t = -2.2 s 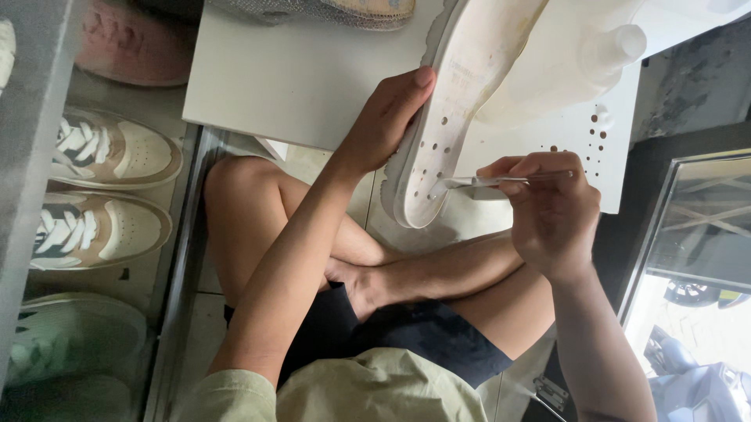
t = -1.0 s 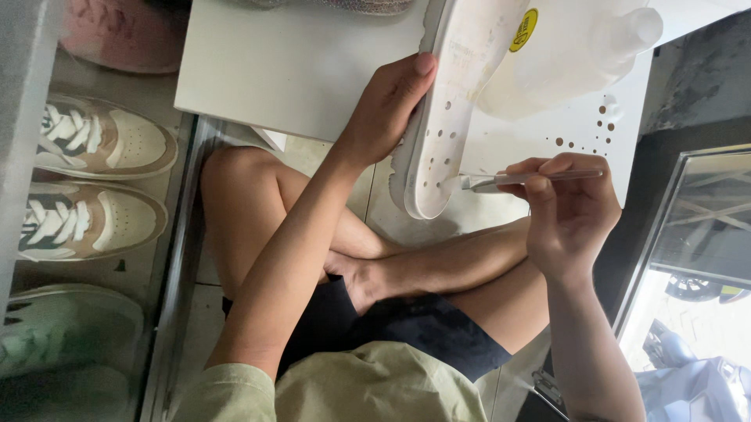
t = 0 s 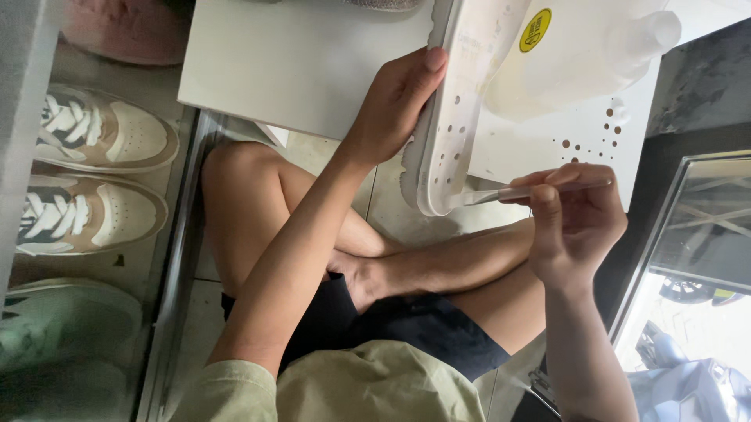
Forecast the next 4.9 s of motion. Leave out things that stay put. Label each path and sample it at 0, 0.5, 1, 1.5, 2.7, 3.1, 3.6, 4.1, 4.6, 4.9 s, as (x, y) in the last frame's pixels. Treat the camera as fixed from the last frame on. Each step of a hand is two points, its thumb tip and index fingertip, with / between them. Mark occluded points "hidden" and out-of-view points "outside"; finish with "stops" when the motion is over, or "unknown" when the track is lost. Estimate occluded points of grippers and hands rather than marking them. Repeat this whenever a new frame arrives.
white rubber shoe sole: (473, 53) (472, 54) (468, 53) (475, 51) (473, 47) (482, 45) (454, 27) (467, 11) (486, 10) (489, 8)
small clear-handled brush: (530, 191) (529, 180) (538, 179) (545, 148) (503, 207) (550, 146) outside outside (684, 13) (672, 22)
left hand: (441, 60)/(417, 102) (442, 63)/(417, 101) (440, 57)/(414, 98) (442, 60)/(414, 101) (447, 61)/(419, 101) (450, 65)/(421, 103) (416, 56)/(441, 80) (438, 61)/(455, 34) (448, 70)/(448, 38) (443, 59)/(461, 27)
right hand: (541, 195)/(551, 191) (538, 185)/(557, 189) (561, 178)/(575, 178) (558, 151)/(570, 151) (519, 214)/(526, 217) (549, 157)/(577, 163) outside outside outside outside/(698, 2)

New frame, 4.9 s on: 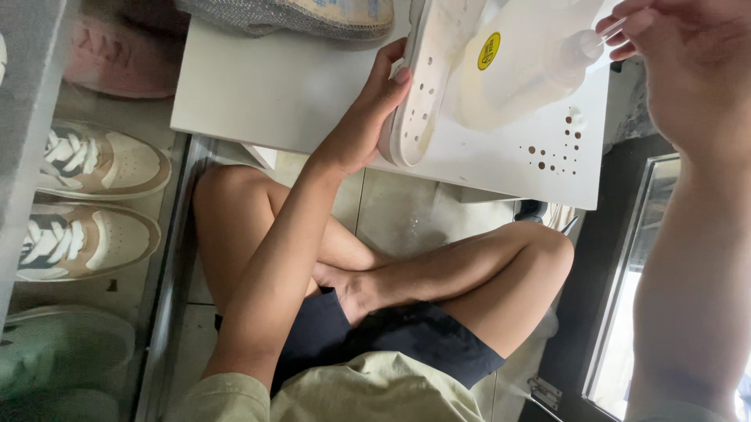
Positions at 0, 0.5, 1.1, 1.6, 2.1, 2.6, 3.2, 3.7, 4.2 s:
small clear-handled brush: (598, 40) (587, 45) (619, 34) (663, 22) (630, 36) (613, 39) (606, 68) (548, 120) (458, 129)
left hand: (407, 78)/(423, 52) (402, 72)/(425, 41) (402, 70)/(422, 50) (404, 68)/(426, 52) (403, 72)/(425, 50) (404, 72)/(426, 48) (405, 74)/(428, 51) (391, 67)/(428, 50) (370, 55)/(422, 49)
right hand: (642, 16)/(616, 23) (609, 36)/(595, 41) outside/(635, 30) (733, 11)/(693, 13) (658, 42)/(652, 32) (633, 52)/(621, 48) (632, 63)/(607, 82) (583, 121)/(565, 143) (476, 136)/(469, 133)

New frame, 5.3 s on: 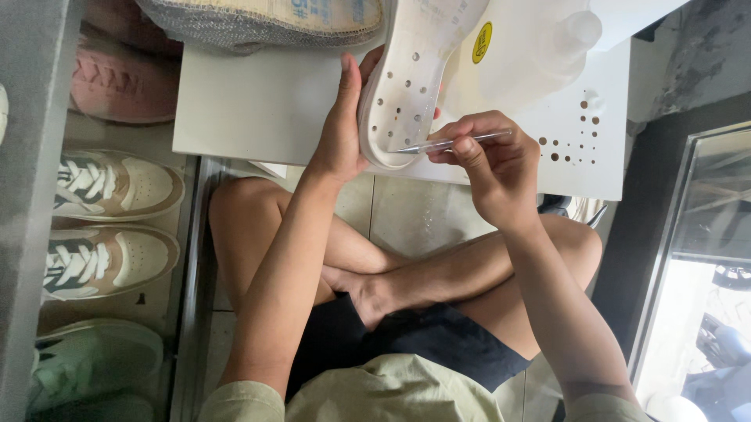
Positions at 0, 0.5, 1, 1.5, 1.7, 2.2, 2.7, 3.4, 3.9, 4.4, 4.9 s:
small clear-handled brush: (444, 144) (449, 153) (465, 156) (474, 142) (475, 132) (466, 148) (475, 133) (481, 139) (478, 144) (484, 141) (472, 144)
left hand: (348, 65)/(412, 56) (350, 64)/(411, 54) (352, 62)/(417, 56) (359, 65)/(418, 53) (362, 71)/(415, 49) (359, 69)/(416, 49) (361, 69)/(417, 52) (362, 71)/(418, 49) (364, 72)/(417, 48) (370, 73)/(417, 43) (372, 79)/(414, 47)
right hand: (457, 145)/(450, 143) (468, 163)/(465, 157) (477, 165)/(487, 163) (505, 151)/(506, 155) (508, 139)/(525, 138) (483, 152)/(500, 150) (494, 140)/(509, 137) (499, 145)/(512, 149) (497, 155)/(503, 155) (511, 149)/(530, 160) (505, 154)/(520, 155)

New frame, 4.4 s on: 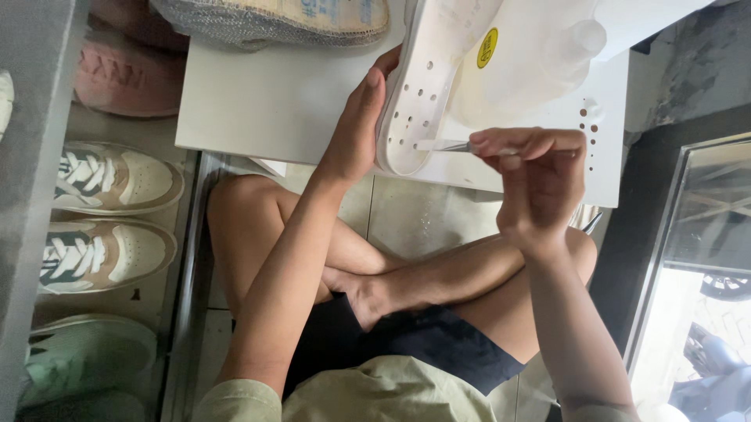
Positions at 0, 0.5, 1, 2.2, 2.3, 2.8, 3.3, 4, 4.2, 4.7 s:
white rubber shoe sole: (441, 39) (443, 41) (448, 43) (444, 45) (444, 45) (443, 46) (445, 46) (422, 37) (432, 39) (432, 39)
small clear-handled brush: (487, 148) (475, 149) (481, 147) (493, 116) (478, 132) (455, 165) (453, 138) (447, 146) (451, 144) (666, 54)
left hand: (377, 77)/(423, 49) (379, 83)/(420, 53) (384, 88)/(421, 54) (382, 86)/(419, 56) (381, 86)/(421, 55) (383, 91)/(420, 56) (383, 91)/(422, 56) (352, 77)/(410, 57) stops
right hand: (513, 156)/(532, 167) (507, 161)/(523, 162) (501, 154)/(515, 162) (517, 131)/(518, 144) (502, 148)/(503, 164) (471, 162)/(481, 162) (467, 130)/(478, 130) (458, 141)/(469, 143) (464, 132)/(475, 138) (717, 60)/(721, 55)

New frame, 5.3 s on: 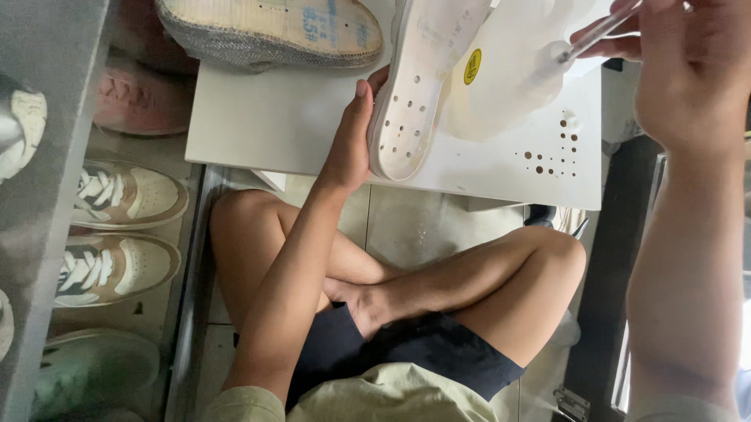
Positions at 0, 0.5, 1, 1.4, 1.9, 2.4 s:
small clear-handled brush: (601, 32) (566, 49) (557, 53) (557, 55) (639, 22) (626, 39)
right hand: outside/(627, 15) (582, 38)/(576, 43) (566, 58)/(568, 50) (566, 64)/(564, 50) (663, 26)/outside (643, 44)/(650, 37)

